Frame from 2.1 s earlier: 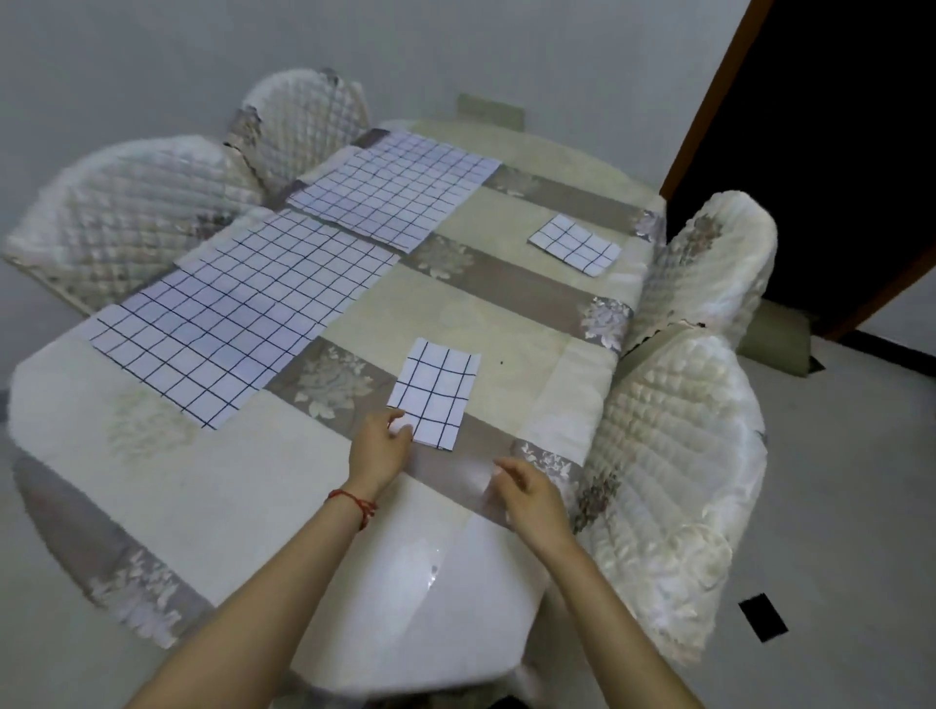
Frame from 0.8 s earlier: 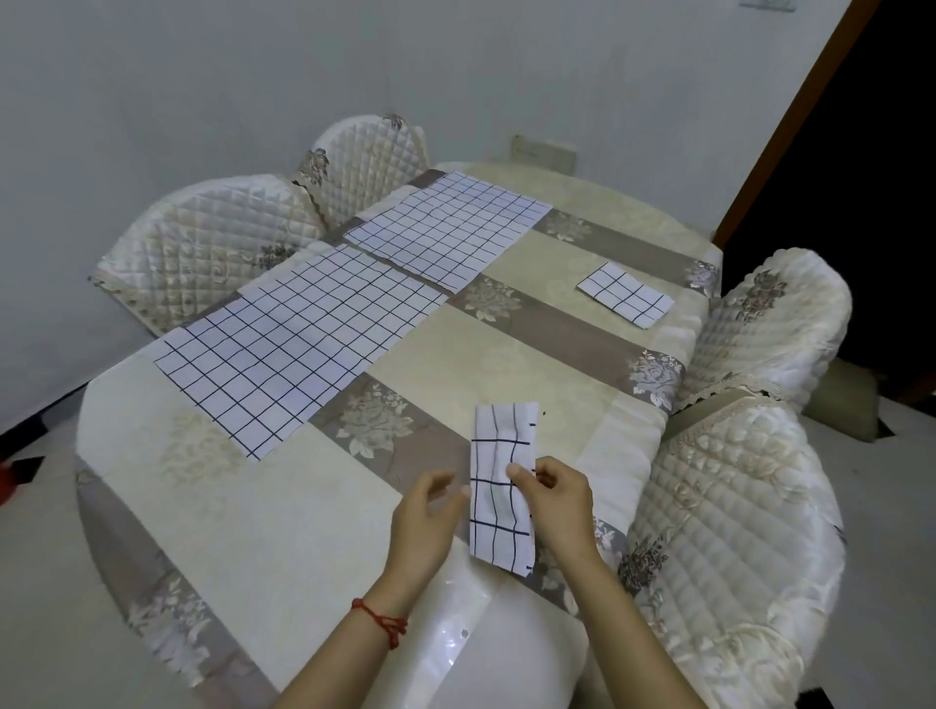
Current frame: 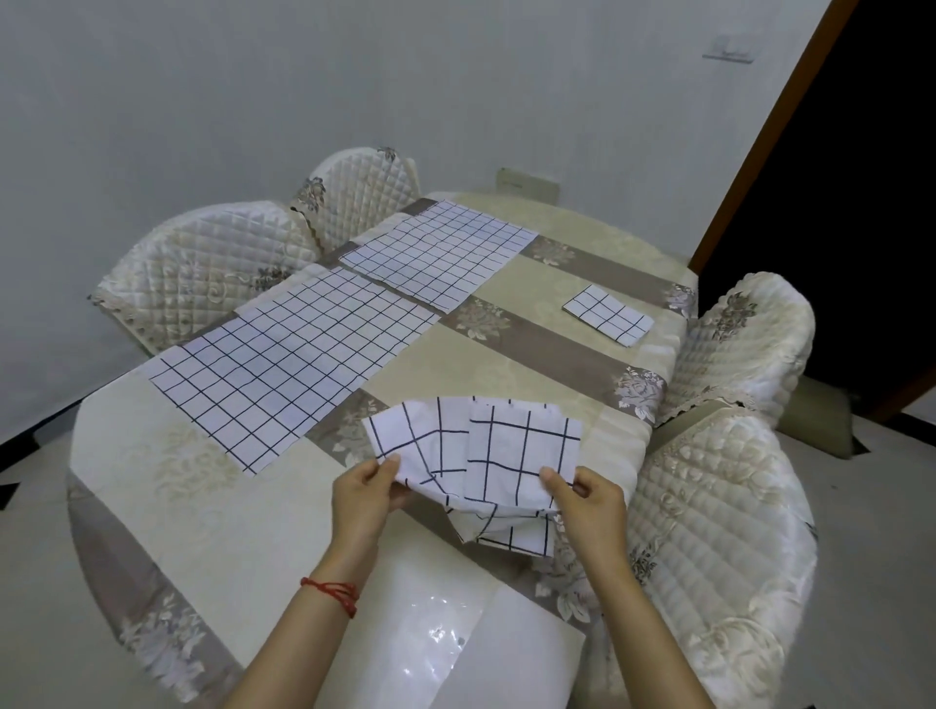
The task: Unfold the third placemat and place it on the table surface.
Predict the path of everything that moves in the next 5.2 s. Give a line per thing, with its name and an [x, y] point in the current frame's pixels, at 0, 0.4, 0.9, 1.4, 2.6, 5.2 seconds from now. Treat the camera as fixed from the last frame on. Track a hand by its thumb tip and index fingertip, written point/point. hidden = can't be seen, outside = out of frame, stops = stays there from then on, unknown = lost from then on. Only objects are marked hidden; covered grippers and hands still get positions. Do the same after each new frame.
white grid-patterned placemat: [475, 465] [467, 451] [489, 470] [494, 470] [538, 494] [476, 449]
left hand: [397, 456]/[406, 472] [373, 440]/[384, 447] [421, 439]/[371, 396] [498, 421]/[503, 424] [525, 421]/[534, 426] [366, 604]/[379, 602]
right hand: [542, 466]/[581, 499] [571, 454]/[587, 494] [565, 424]/[564, 455] [571, 432]/[548, 446] [516, 422]/[534, 446] unknown

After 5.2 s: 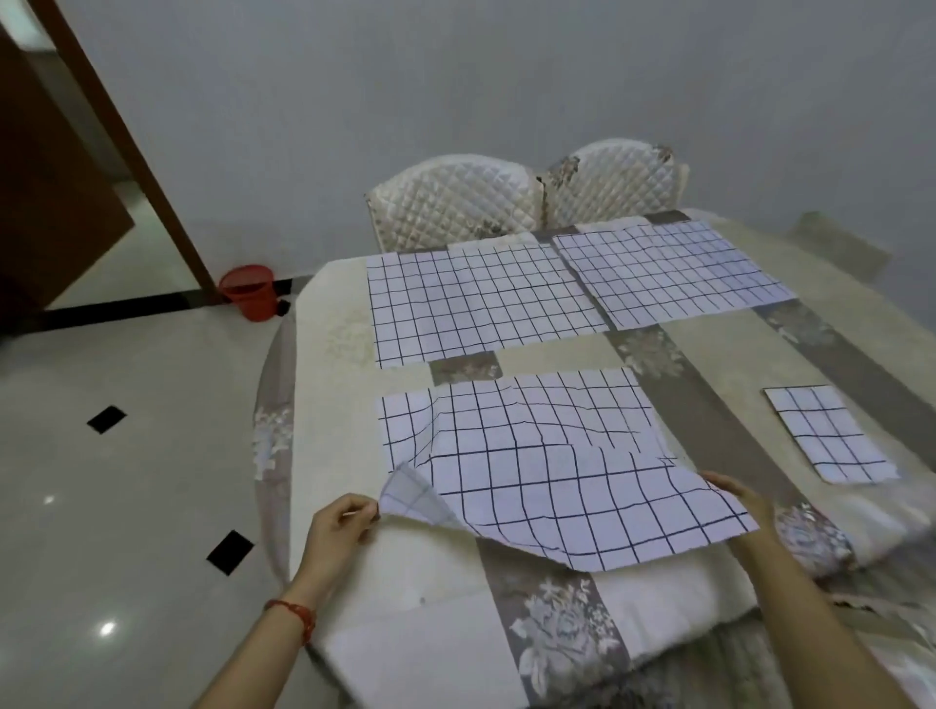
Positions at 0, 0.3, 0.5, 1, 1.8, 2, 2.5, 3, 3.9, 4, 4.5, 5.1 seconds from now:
white grid-patterned placemat: [541, 460] [530, 479] [529, 476] [534, 477] [554, 464] stops
left hand: [372, 509]/[378, 513] [377, 509]/[384, 523] [391, 509]/[386, 509] [398, 512]/[385, 505] [412, 504]/[409, 514] [409, 511]/[410, 521] [508, 478]/[501, 471] [547, 471]/[510, 446] [548, 474]/[509, 445] [544, 471]/[502, 446] [526, 413]/[508, 389] [523, 496]/[492, 468]

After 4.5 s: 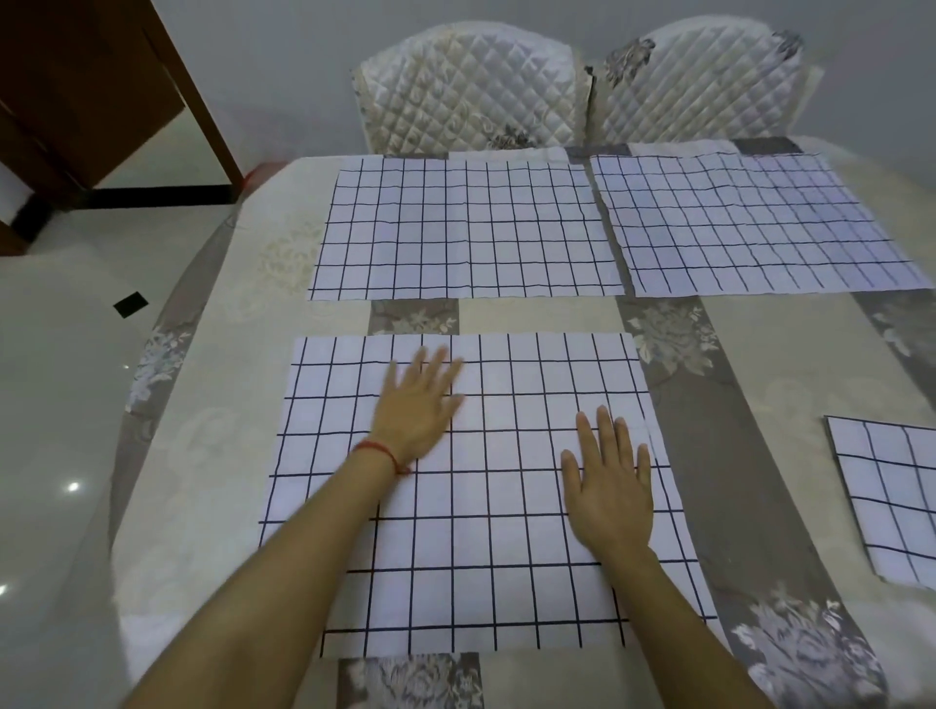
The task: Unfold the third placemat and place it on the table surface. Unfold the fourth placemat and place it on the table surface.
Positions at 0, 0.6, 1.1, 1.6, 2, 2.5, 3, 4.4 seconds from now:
white grid-patterned placemat: [891, 500] [891, 500] [891, 500] [891, 500] [880, 499] [889, 506] outside outside
left hand: [463, 392]/[457, 354] [422, 502]/[401, 454] [421, 505]/[398, 456] [586, 504]/[529, 456] [862, 565]/[821, 523] [866, 542]/[825, 487] outside outside
right hand: [572, 454]/[589, 411] [571, 457]/[584, 412] [565, 519]/[583, 464] [801, 481]/[790, 467] outside outside outside outside

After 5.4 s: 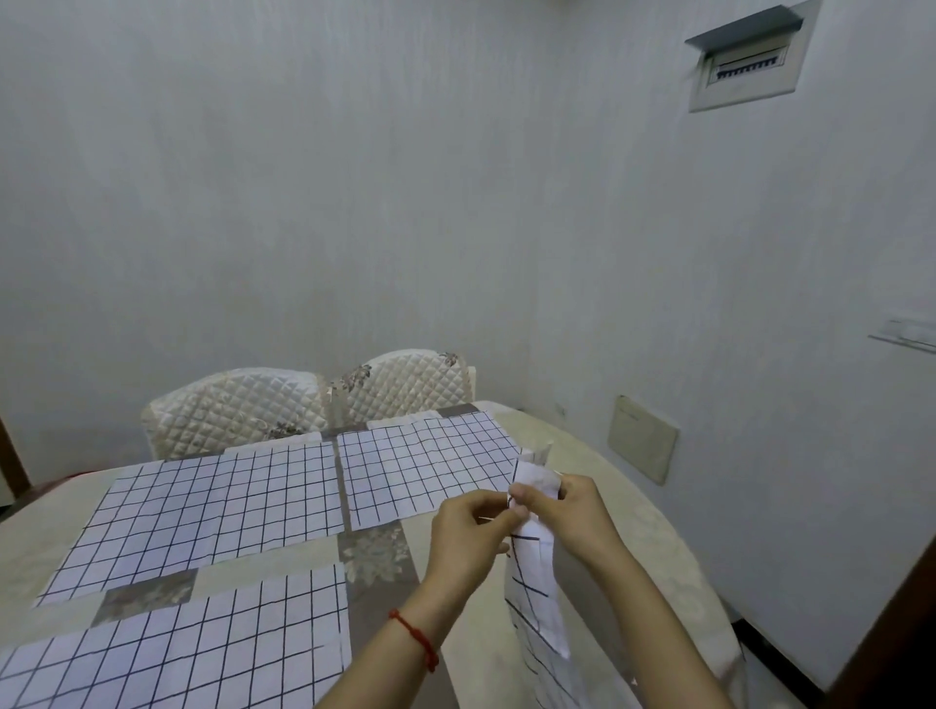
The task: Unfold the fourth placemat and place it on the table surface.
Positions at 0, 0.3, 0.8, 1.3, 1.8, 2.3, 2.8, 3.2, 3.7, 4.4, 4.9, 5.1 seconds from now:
white grid-patterned placemat: [538, 585] [504, 574] [486, 535] [492, 510] [531, 505] [519, 585] [508, 589] [508, 602] stops
left hand: [522, 503]/[525, 503] [488, 501]/[495, 509] [367, 477]/[369, 478] [362, 432]/[360, 426] [385, 532]/[397, 524] [407, 658]/[427, 653] [412, 632]/[408, 627] [454, 645]/[423, 617] [462, 636]/[425, 626] [489, 605]/[458, 597] [494, 604]/[461, 590] [498, 601]/[464, 585]
right hand: [507, 484]/[508, 491] [512, 493]/[509, 503] [593, 479]/[596, 492] [617, 421]/[618, 422] [660, 500]/[662, 494] [677, 614]/[659, 603] [600, 567]/[596, 559] [573, 584]/[567, 557] [566, 579]/[561, 553] [543, 554]/[547, 535] [533, 540]/[534, 519] [510, 573]/[505, 562]

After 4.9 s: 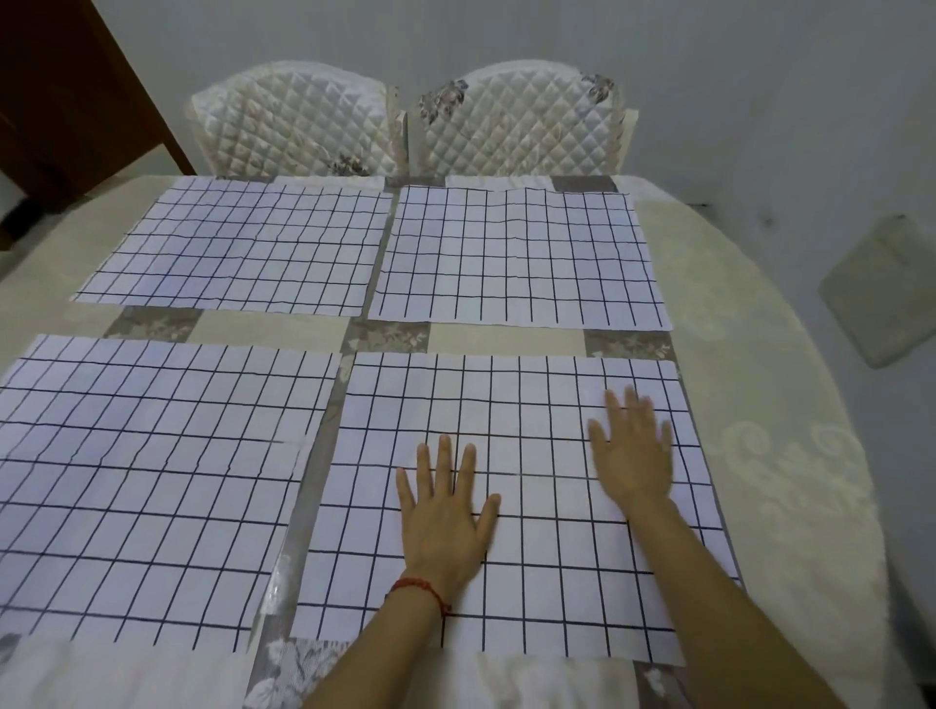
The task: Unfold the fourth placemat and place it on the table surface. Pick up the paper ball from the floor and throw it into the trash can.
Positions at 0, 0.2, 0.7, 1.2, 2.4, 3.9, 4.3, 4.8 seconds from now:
left hand: [492, 487]/[464, 446] [495, 490]/[467, 444] [484, 489]/[441, 436] [427, 509]/[402, 473] outside outside outside outside
right hand: [596, 420]/[616, 389] [530, 461]/[540, 434] [608, 509]/[628, 471] [619, 520]/[636, 481] unknown

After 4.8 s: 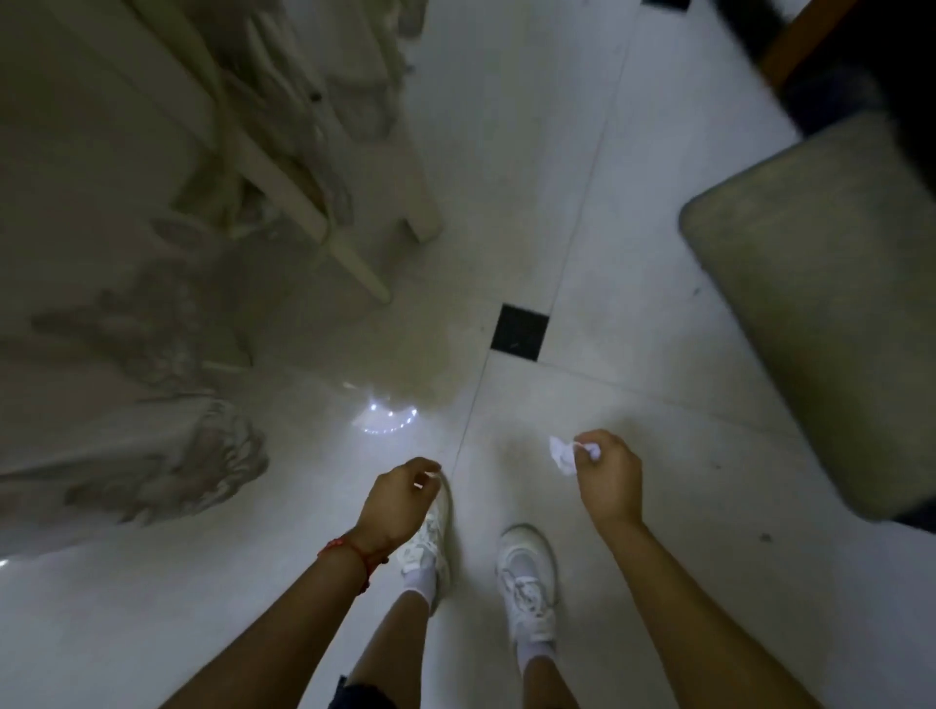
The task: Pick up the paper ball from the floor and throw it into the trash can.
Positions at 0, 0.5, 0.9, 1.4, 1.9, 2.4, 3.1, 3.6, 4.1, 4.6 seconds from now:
crumpled white paper ball: [570, 453] outside hidden hidden outside outside outside outside outside outside
left hand: [435, 475]/[439, 463] [399, 704]/[422, 633] outside unknown
right hand: [580, 442]/[571, 448] [880, 668]/[830, 630] outside unknown

